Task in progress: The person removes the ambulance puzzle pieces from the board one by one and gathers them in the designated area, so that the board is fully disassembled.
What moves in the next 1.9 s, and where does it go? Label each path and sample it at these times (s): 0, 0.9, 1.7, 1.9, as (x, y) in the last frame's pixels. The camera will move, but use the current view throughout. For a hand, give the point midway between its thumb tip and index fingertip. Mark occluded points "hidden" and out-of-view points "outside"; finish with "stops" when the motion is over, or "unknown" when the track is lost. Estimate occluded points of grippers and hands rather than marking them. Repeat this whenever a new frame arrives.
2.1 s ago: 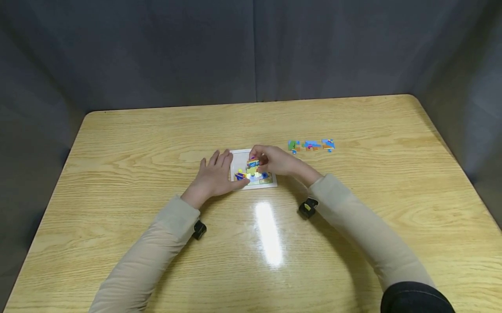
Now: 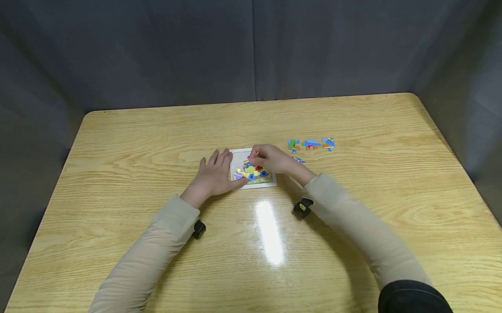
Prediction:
yellow puzzle piece with blue window: (250, 167) (250, 166) (256, 157) hidden
right hand: (252, 162) (252, 162) (260, 154) unknown

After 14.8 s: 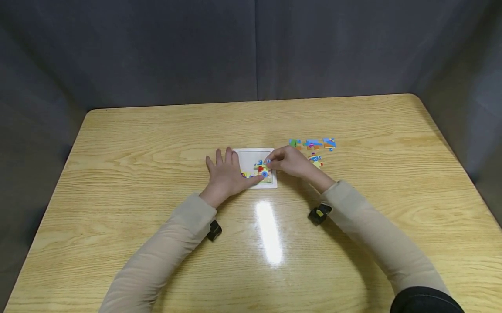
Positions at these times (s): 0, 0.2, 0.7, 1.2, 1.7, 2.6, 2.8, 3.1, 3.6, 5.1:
puzzle piece with red cross: (263, 166) (263, 166) (262, 166) (263, 166) (263, 166) (264, 165) (264, 165) (264, 166) (264, 165) (336, 154)
right hand: (266, 164) (266, 165) (266, 163) (267, 165) (267, 164) (264, 165) (264, 165) (263, 166) (263, 164) (337, 150)

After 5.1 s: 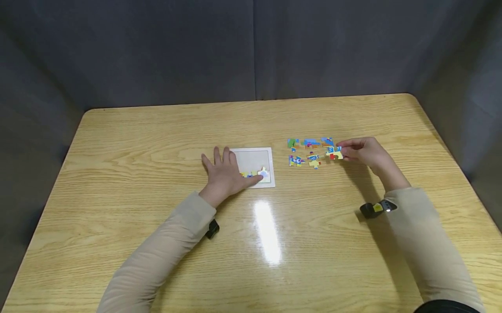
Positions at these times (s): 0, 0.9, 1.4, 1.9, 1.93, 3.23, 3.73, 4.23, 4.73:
right hand: (335, 149) (332, 154) (332, 153) (315, 146) (312, 146) (241, 175) stops

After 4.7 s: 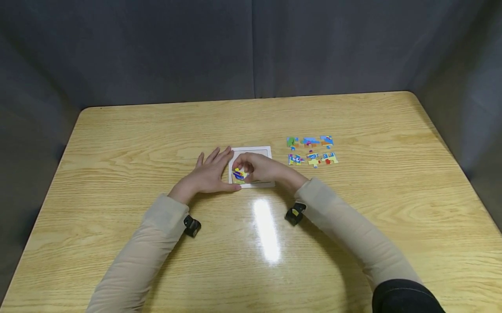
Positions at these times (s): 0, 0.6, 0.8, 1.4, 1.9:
corner puzzle piece with dark blue stripe: (240, 176) (240, 175) (240, 174) (240, 170) (250, 161)
right hand: (242, 174) (240, 174) (240, 173) (240, 168) (252, 160)

